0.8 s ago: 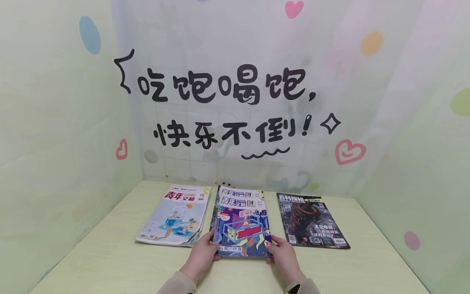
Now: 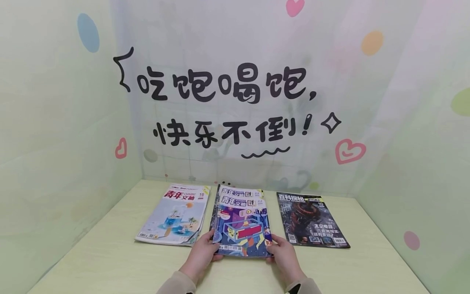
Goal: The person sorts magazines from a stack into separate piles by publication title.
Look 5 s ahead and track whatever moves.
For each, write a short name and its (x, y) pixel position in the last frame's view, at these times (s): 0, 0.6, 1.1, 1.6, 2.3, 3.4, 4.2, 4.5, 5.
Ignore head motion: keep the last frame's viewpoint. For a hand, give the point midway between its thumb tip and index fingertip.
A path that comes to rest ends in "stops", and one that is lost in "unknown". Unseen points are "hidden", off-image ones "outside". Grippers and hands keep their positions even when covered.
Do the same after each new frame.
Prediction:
purple illustrated magazine: (242, 226) (241, 222) (228, 217) (199, 214) (174, 216) (173, 219) stops
left hand: (208, 236) (206, 234) (193, 229) (163, 228) (136, 229) (134, 224) (191, 222) (205, 223) (210, 224)
right hand: (261, 240) (260, 238) (248, 233) (218, 229) (188, 230) (187, 238) (231, 228) (247, 224) (257, 224)

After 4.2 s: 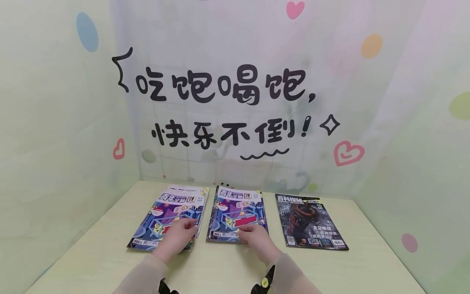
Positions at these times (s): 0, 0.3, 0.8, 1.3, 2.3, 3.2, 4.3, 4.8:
purple illustrated magazine: (238, 214) (238, 214) (240, 215) (241, 215) (242, 220) (242, 223) stops
left hand: (190, 223) (204, 224) (209, 225) (207, 227) (204, 235) stops
right hand: (230, 229) (246, 226) (256, 226) (255, 229) (257, 236) stops

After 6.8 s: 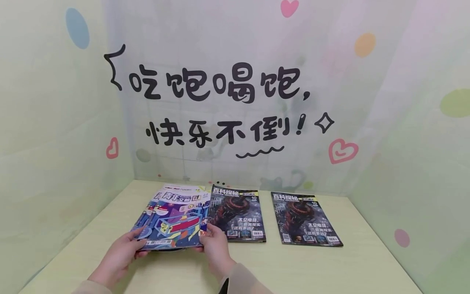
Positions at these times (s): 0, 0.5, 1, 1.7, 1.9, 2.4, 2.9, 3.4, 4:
purple illustrated magazine: (174, 218) (165, 221) (164, 225) stops
left hand: (138, 233) (127, 233) (124, 237) (164, 223) (180, 221) (200, 220) (199, 223) (199, 224) (199, 228)
right hand: (197, 230) (179, 231) (176, 245) (215, 232) (231, 227) (255, 219) (254, 224) (252, 226) (253, 228)

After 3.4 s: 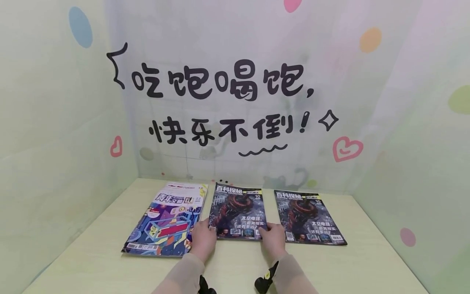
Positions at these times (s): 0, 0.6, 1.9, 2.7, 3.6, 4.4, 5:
dark science magazine: (237, 213) (237, 216) (239, 222) (239, 218) (254, 215) (298, 217) (311, 223)
left hand: (202, 222) (201, 226) (202, 234) (203, 233) (219, 230) (265, 234) (281, 244)
right hand: (255, 224) (255, 227) (260, 236) (260, 235) (277, 231) (323, 234) (336, 239)

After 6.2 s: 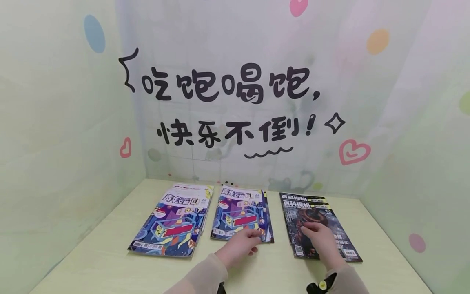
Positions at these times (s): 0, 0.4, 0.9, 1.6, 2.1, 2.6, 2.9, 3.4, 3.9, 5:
left hand: (253, 235) (228, 223) (212, 223) (208, 225) (207, 227) (207, 230) (207, 231) (209, 234) stops
right hand: (295, 225) (271, 223) (259, 227) (259, 233) (259, 234) (260, 235) (261, 238) (263, 241) (264, 240) (263, 236)

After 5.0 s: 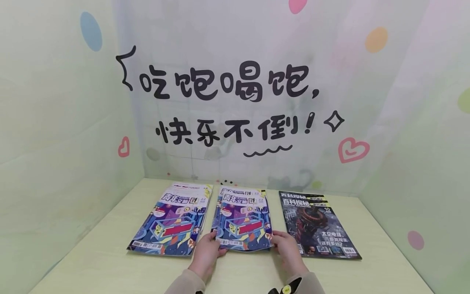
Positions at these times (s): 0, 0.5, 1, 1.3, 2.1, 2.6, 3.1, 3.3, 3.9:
purple illustrated magazine: (243, 221) (243, 222) (244, 222) (243, 223) (243, 217) (223, 211) (191, 213) (180, 218) (171, 225)
left hand: (209, 236) (209, 236) (210, 235) (210, 234) (210, 230) (187, 224) (154, 228) (142, 231) (130, 237)
right hand: (263, 235) (263, 236) (262, 235) (262, 238) (264, 232) (243, 226) (211, 228) (200, 231) (186, 237)

